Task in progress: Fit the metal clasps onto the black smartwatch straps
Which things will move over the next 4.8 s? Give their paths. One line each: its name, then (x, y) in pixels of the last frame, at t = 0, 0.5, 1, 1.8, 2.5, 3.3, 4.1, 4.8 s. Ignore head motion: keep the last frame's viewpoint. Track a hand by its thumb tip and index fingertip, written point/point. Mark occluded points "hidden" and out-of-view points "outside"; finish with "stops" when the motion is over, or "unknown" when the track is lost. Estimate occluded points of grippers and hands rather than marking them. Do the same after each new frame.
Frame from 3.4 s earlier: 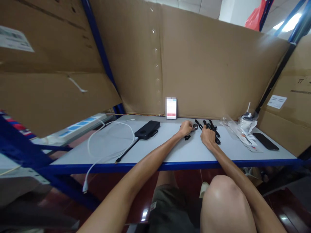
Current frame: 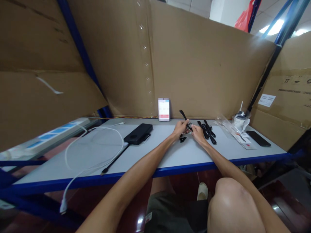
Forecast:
small black plastic insert: hidden hidden hidden hidden hidden (183, 139) (183, 136) (187, 122)

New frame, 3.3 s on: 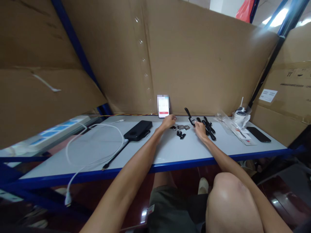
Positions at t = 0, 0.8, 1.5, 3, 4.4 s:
small black plastic insert: (183, 136) (183, 133) (186, 118) (189, 123) hidden
left hand: (175, 121)/(176, 120) (183, 136)/(182, 134) (188, 120)/(183, 121) (191, 118)/(189, 123) (173, 127)/(176, 126)

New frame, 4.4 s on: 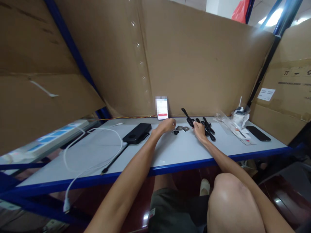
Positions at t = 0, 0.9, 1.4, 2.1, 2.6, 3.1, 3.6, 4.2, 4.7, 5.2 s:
left hand: (173, 128)/(175, 128) (171, 128)/(175, 129) (184, 122)/(186, 122) (188, 123)/(190, 124) (190, 122)/(189, 126) (189, 124)/(189, 126) stops

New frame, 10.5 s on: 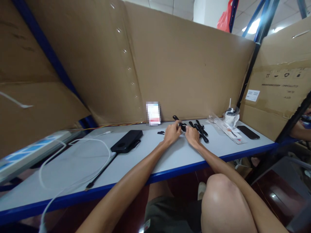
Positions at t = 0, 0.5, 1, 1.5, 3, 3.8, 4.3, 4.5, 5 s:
black smartwatch strap: (183, 127) (184, 124) (183, 124) (183, 124) (183, 123) (180, 126) (184, 123) (184, 123) (207, 123)
left hand: (179, 127)/(182, 123) (183, 124)/(183, 128) (182, 124)/(181, 127) (182, 123)/(180, 127) (178, 118)/(179, 124) (182, 121)/(181, 128) (179, 119)/(182, 126) (180, 119)/(182, 126) (169, 127)/(172, 123)
right hand: (187, 127)/(187, 130) (188, 124)/(185, 131) (185, 123)/(184, 131) (186, 124)/(184, 131) (187, 124)/(186, 131) (184, 127)/(185, 133) (187, 123)/(186, 130) (188, 124)/(186, 130) (210, 125)/(210, 129)

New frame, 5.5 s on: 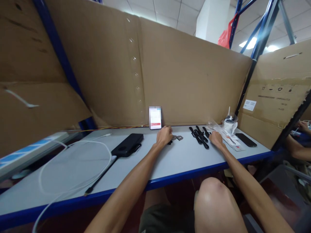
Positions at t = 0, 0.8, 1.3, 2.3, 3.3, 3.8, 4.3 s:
black smartwatch strap: (195, 135) (192, 133) (188, 136) (188, 130) hidden (180, 129) (177, 133)
square metal clasp: (174, 137) (174, 137) (173, 139) (175, 131) (178, 125) (183, 129) (181, 133)
left hand: (169, 133)/(173, 132) (168, 136)/(171, 132) (175, 140)/(172, 136) (174, 132)/(172, 132) (177, 126)/(174, 127) (180, 131)/(177, 130) (183, 128)/(179, 132)
right hand: (211, 135)/(212, 136) (198, 140)/(196, 139) (193, 135)/(193, 135) (190, 134)/(189, 135) unknown

